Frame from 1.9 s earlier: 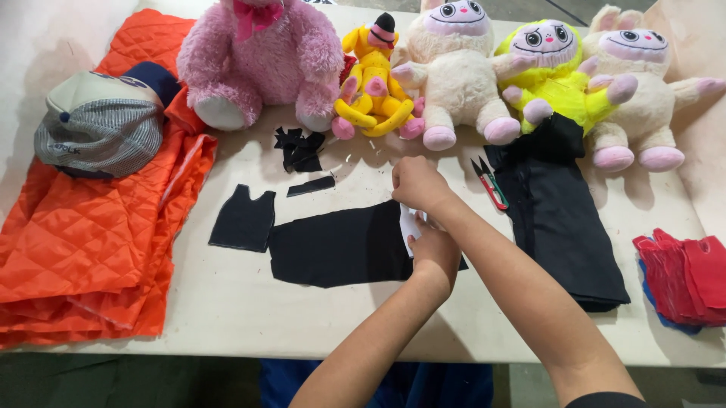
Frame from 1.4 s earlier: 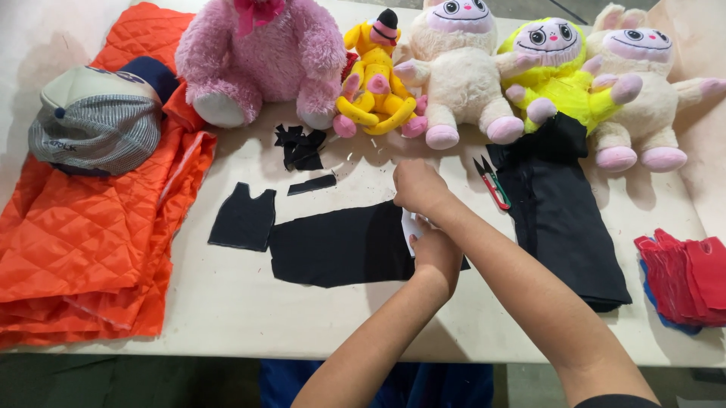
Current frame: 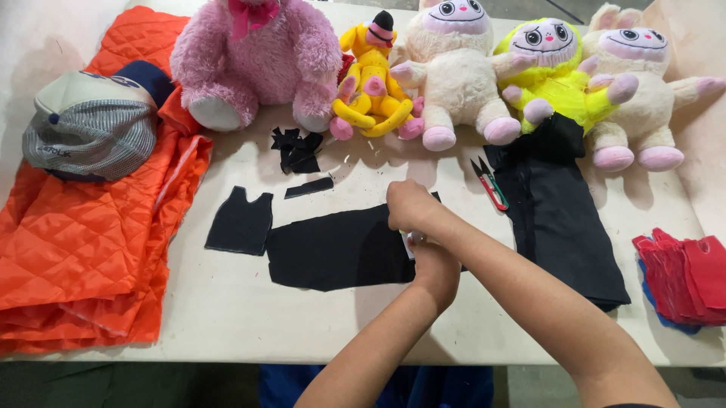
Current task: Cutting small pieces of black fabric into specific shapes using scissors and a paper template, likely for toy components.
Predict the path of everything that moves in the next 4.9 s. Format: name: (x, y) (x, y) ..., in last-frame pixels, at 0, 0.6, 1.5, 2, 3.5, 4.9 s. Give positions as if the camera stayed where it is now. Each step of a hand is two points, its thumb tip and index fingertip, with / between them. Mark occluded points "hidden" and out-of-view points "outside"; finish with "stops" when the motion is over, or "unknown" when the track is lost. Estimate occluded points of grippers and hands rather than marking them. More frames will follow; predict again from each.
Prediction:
white paper template: (410, 241) (424, 207) (415, 225) (427, 216) (408, 185) (390, 161)
yellow tailor's chalk: hidden hidden hidden (471, 156) (407, 173) (388, 147)
left hand: (429, 265)/(438, 259) (436, 268)/(444, 253) (434, 263)/(443, 232) (423, 214)/(406, 191) (407, 179)/(401, 168) (413, 199)/(404, 198)
right hand: (399, 218)/(397, 215) (404, 241)/(397, 243) (413, 174)/(411, 178) (477, 159)/(477, 153) (412, 174)/(429, 150) (487, 182)/(488, 180)

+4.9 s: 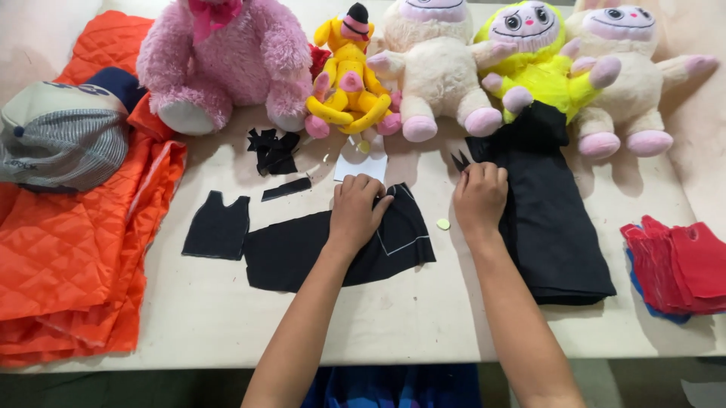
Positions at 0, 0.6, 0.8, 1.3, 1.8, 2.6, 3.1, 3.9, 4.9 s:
red and green thread snips: (464, 167) (448, 208) (441, 200) (397, 183) (382, 184) (379, 189) stops
yellow tailor's chalk: (444, 224) (440, 224) (431, 209) (408, 166) stops
left hand: (390, 199)/(381, 198) (347, 183)/(355, 175) (358, 188)/(356, 173) (366, 191)/(371, 175) (373, 194)/(370, 180) (367, 191)/(360, 167) stops
right hand: (468, 178)/(468, 176) (437, 234)/(443, 219) (431, 219)/(439, 212) (383, 176)/(382, 188) (378, 187)/(377, 187) (385, 183)/(381, 204) (384, 183)/(379, 205) (376, 184)/(368, 196) (376, 182)/(369, 193)

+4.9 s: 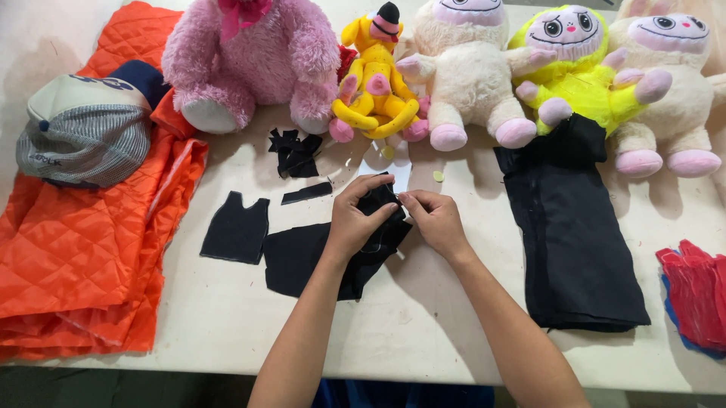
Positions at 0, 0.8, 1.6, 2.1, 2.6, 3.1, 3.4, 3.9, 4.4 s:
left hand: (398, 205)/(393, 174) (398, 204)/(390, 171) (407, 210)/(399, 175) (403, 206)/(394, 170) (414, 215)/(404, 172) (415, 217)/(401, 166) (416, 220)/(397, 162) stops

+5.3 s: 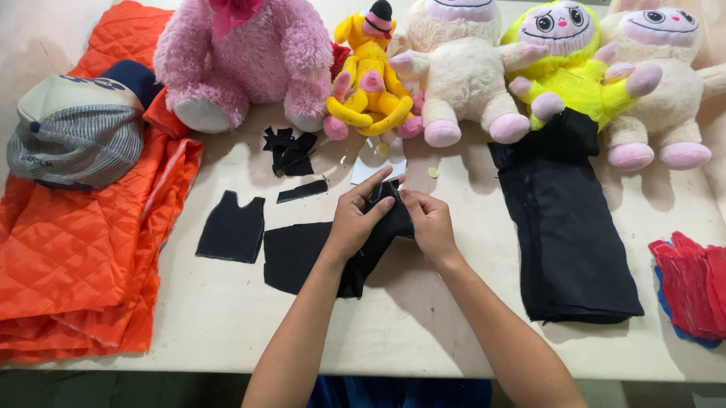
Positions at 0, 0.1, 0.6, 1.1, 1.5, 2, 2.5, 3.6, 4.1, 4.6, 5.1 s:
black fabric piece with chalk outline: (354, 254) (354, 254) (355, 254) (353, 254) (354, 255) (355, 255) (356, 255) (355, 255) (356, 255) (328, 251) (352, 253)
red and green thread snips: (399, 194) (400, 194) (400, 193) (398, 194) (400, 194) hidden hidden (406, 195) (428, 183) (449, 179) (444, 182)
left hand: (393, 199)/(389, 165) (394, 199)/(392, 166) (394, 196)/(395, 167) (392, 194)/(394, 170) (391, 192)/(393, 170) (393, 191)/(398, 173) (396, 192)/(401, 172) (393, 193)/(396, 172) (392, 191)/(398, 174) (405, 208)/(400, 193) (376, 190)/(375, 186)
right hand: (400, 185)/(398, 214) (404, 187)/(402, 216) (405, 188)/(403, 215) (401, 189)/(402, 216) (406, 188)/(401, 212) (402, 188)/(397, 212) (403, 188)/(398, 210) (409, 187)/(402, 204) (438, 178)/(417, 195) (441, 168)/(440, 184) (436, 172)/(435, 186)

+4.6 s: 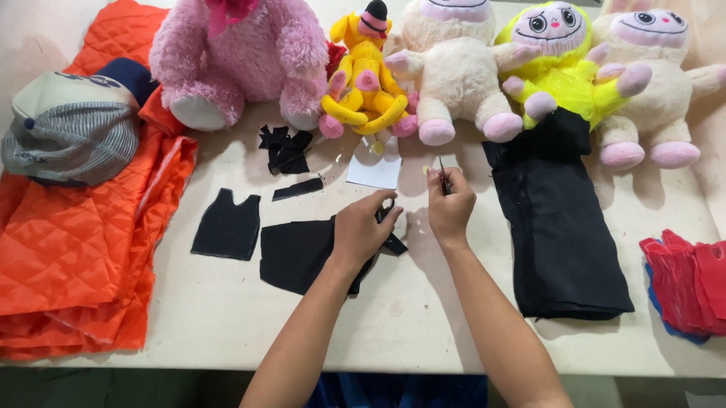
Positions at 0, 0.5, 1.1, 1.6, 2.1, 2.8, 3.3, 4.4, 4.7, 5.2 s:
black fabric piece with chalk outline: (323, 252) (347, 253) (343, 259) (358, 245) (355, 247) (353, 249) (348, 238) (371, 237) (361, 238) (367, 261)
red and green thread snips: (444, 180) (438, 183) (415, 195) (426, 194) (426, 200) (426, 190) (414, 207) (462, 183) (447, 188) (445, 187)
left hand: (400, 208)/(395, 194) (371, 191)/(370, 187) (362, 214)/(360, 207) (380, 198)/(369, 169) (383, 204)/(376, 172) (388, 210)/(383, 182) (360, 188)/(352, 171) (384, 201)/(382, 197) (370, 193)/(367, 176) (406, 241)/(421, 231)
right hand: (436, 169)/(434, 185) (430, 174)/(429, 188) (396, 190)/(403, 193) (403, 205)/(407, 206) (401, 208)/(397, 200) (408, 199)/(400, 199) (393, 218)/(394, 216) (445, 204)/(424, 187) (427, 207)/(411, 196) (424, 201)/(418, 204)

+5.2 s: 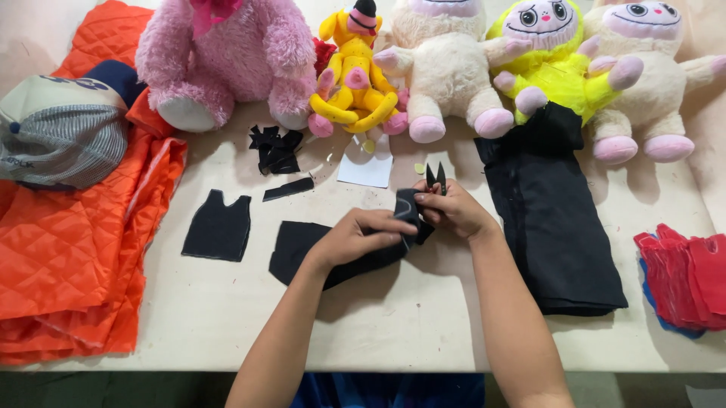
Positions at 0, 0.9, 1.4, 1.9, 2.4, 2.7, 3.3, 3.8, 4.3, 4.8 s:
black fabric piece with chalk outline: (357, 258) (402, 218) (396, 223) (411, 218) (382, 193) (387, 164) (387, 177) (376, 174) (360, 169) (357, 169)
red and green thread snips: (436, 182) (453, 184) (474, 181) (472, 175) (436, 185) (459, 167) (427, 192) (420, 191) (401, 201) (380, 208)
left hand: (396, 238)/(411, 227) (313, 243)/(339, 215) (293, 252)/(298, 212) (357, 201)/(372, 201) (343, 187)/(353, 193) (318, 172)/(338, 162) (335, 179)/(355, 174) (344, 175)/(353, 175) (341, 185)/(334, 170) (367, 200)/(350, 170)
right hand: (415, 197)/(409, 200) (434, 211)/(425, 194) (449, 204)/(439, 181) (458, 192)/(441, 175) (412, 186)/(435, 174) (453, 166)/(468, 148) (418, 176)/(413, 184) (409, 185)/(398, 162) (387, 204)/(377, 196) (387, 203)/(368, 214)

